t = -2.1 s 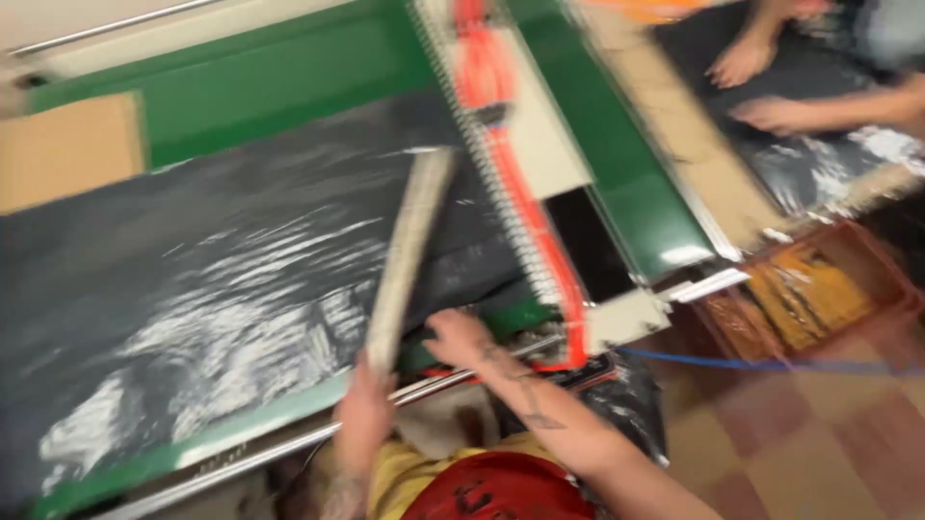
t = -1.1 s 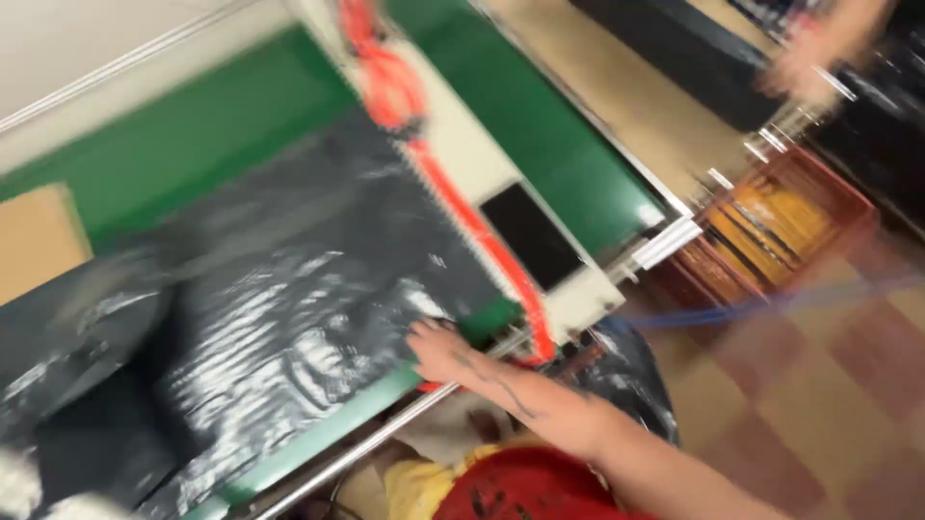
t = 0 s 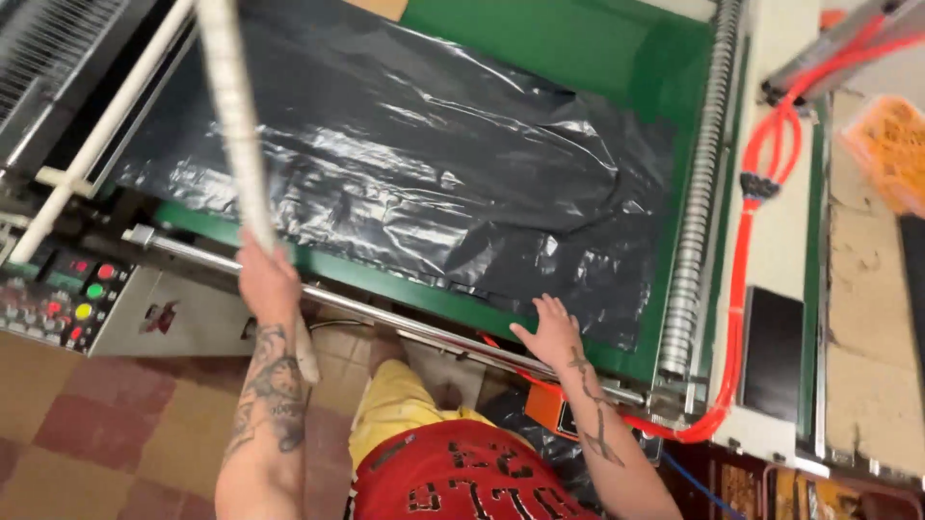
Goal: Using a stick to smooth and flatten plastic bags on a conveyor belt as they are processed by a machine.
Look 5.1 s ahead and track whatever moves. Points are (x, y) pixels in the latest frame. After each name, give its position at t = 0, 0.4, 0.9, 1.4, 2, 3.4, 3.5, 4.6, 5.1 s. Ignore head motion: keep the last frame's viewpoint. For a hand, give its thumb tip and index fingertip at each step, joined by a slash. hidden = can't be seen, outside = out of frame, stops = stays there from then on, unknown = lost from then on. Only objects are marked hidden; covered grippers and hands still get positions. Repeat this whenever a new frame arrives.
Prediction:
white wrapped stick: (249, 181) (182, 186) (481, 286) (509, 257) (198, 193) (287, 184) (246, 180) (539, 267) (241, 210)
black plastic bag: (397, 173) (397, 173) (466, 159) (447, 176) stops
left hand: (282, 253)/(247, 234) (246, 242)/(200, 232) (476, 318)/(466, 287) (467, 316)/(464, 281) (254, 246)/(208, 233) (313, 264)/(284, 242) (287, 255)/(250, 238) (490, 329)/(490, 292) (276, 254)/(240, 241)
right hand: (512, 323)/(534, 301) (516, 322)/(534, 304) (521, 325)/(534, 307) (535, 310)/(541, 307) (521, 323)/(535, 307) (518, 322)/(533, 306) (518, 321)/(533, 307) (527, 322)/(534, 309) (517, 322)/(536, 305)

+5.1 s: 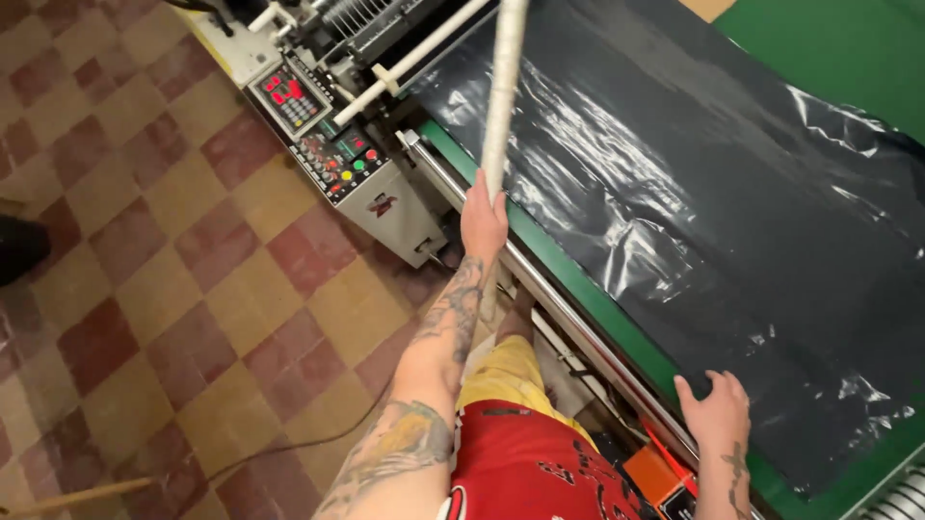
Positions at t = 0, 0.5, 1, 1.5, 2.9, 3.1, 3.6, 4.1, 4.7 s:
white wrapped stick: (496, 144) (527, 140) (766, 316) (669, 235) (731, 325) (718, 321) (810, 283) (522, 134) (520, 99)
black plastic bag: (694, 217) (586, 110) (692, 174) (691, 204) (698, 173) (703, 180) (697, 176) stops
left hand: (501, 193)/(480, 169) (517, 199)/(504, 172) (698, 360)/(710, 322) (598, 278)/(609, 245) (657, 363)/(673, 329) (642, 359)/(657, 325) (760, 316)/(768, 275) (503, 204)/(492, 172) (499, 198)/(486, 170)
right hand: (680, 375)/(708, 372) (676, 377)/(700, 369) (681, 383)/(700, 376) (683, 373)/(709, 372) (696, 379)/(705, 377) (695, 374)/(716, 375) (678, 377)/(705, 376) (700, 373)/(711, 378) (700, 383)/(705, 399)

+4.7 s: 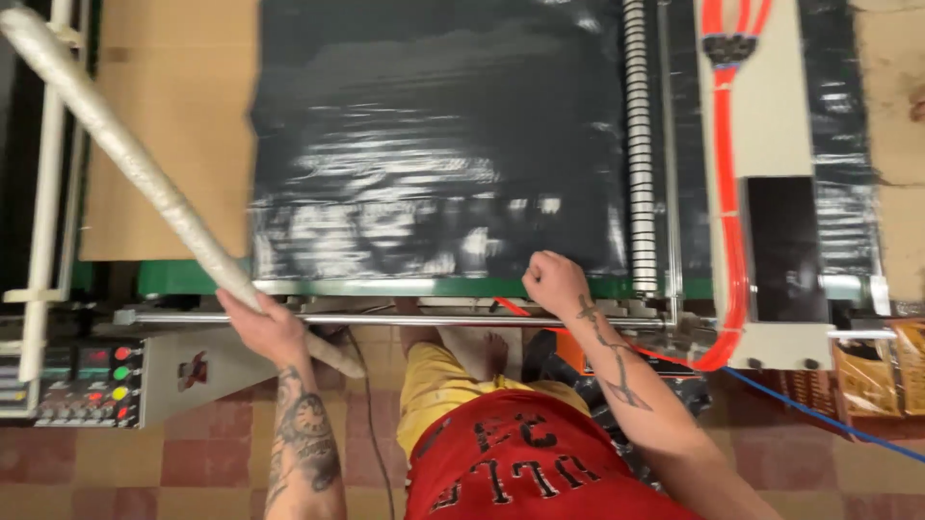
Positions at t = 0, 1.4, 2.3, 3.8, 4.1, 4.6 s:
white wrapped stick: (176, 214) (212, 257) (469, 211) (179, 258) (306, 242) (505, 237)
black plastic bag: hidden (150, 172) (373, 164) (381, 163) (333, 150) (342, 174)
left hand: (258, 298)/(218, 291) (260, 290)/(219, 286) (446, 302)/(430, 270) (245, 294)/(203, 295) (330, 290)/(303, 273) (481, 307)/(471, 270)
right hand: (531, 274)/(541, 283) (526, 282)/(540, 286) (522, 277)/(531, 255) (516, 286)/(529, 258) (513, 282)/(521, 254) (523, 288)/(534, 268)

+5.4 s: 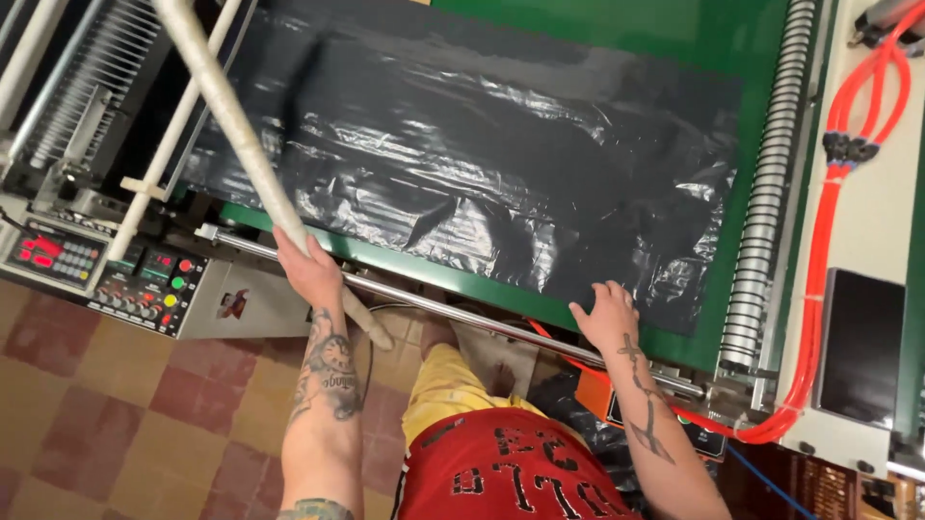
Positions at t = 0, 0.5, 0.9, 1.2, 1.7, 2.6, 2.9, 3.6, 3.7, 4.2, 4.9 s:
white wrapped stick: (263, 176) (498, 259) (570, 255) (376, 171) (453, 195) (590, 238) (376, 159) (302, 187) (359, 185) (598, 272) (265, 182)
black plastic bag: (470, 159) (478, 147) (464, 165) (464, 165) (464, 165) (464, 165) (464, 165) (464, 165) (452, 138) (496, 155) (496, 155)
left hand: (310, 236)/(275, 227) (496, 295)/(486, 268) (517, 309)/(520, 278) (383, 261)/(362, 238) (460, 216)/(456, 195) (517, 303)/(515, 272) (372, 254)/(351, 230) (327, 231)/(299, 216) (369, 238)/(348, 217) (539, 314)/(548, 280) (308, 227)/(274, 218)
right hand: (573, 303)/(594, 287) (575, 307)/(591, 291) (585, 304)/(583, 301) (574, 309)/(588, 292) (542, 279)/(548, 278) (566, 290)/(567, 294) (563, 297)/(578, 277) (569, 303)/(581, 288) (571, 302)/(582, 288) (578, 297)/(585, 296) (560, 286)/(577, 272)

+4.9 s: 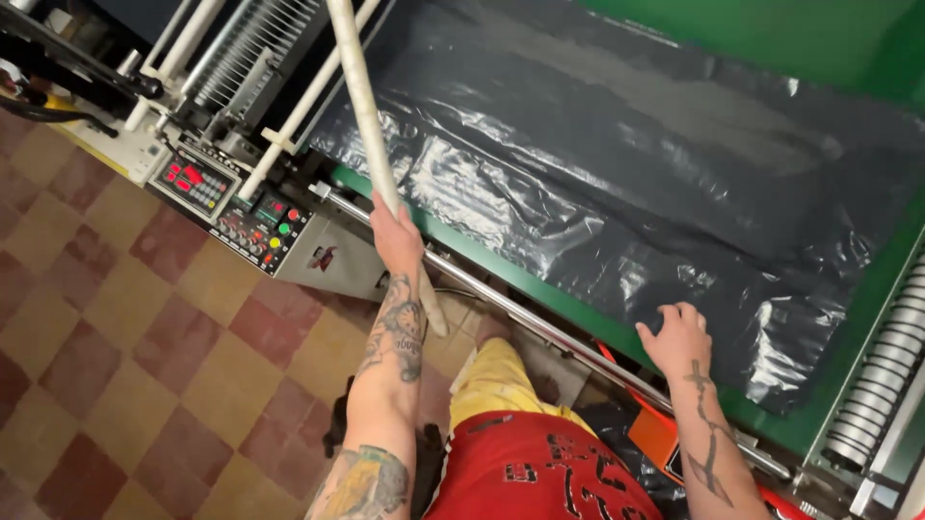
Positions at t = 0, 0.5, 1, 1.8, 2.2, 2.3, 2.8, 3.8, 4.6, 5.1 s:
white wrapped stick: (376, 156) (507, 199) (658, 278) (412, 196) (500, 195) (568, 229) (541, 224) (396, 140) (411, 119) (419, 112)
black plastic bag: (607, 181) (548, 130) (579, 157) (596, 201) hidden hidden hidden hidden hidden hidden
black plastic bag: hidden hidden hidden hidden (483, 162) (525, 151) (589, 190) (519, 130) (528, 110) (525, 101)
left hand: (404, 205)/(376, 191) (493, 254)/(483, 228) (623, 330)/(631, 294) (433, 219)/(404, 204) (502, 247)/(484, 219) (550, 280)/(539, 250) (522, 273)/(513, 243) (407, 217)/(385, 198) (407, 211)/(387, 196) (408, 202)/(389, 188)
right hand: (641, 320)/(663, 309) (644, 318)/(653, 310) (627, 326)/(641, 318) (648, 321)/(672, 303) (650, 316)/(670, 301) (649, 319)/(669, 302) (748, 509)/outside (622, 189)/(640, 197) (740, 169)/(729, 187) (707, 157)/(693, 169)

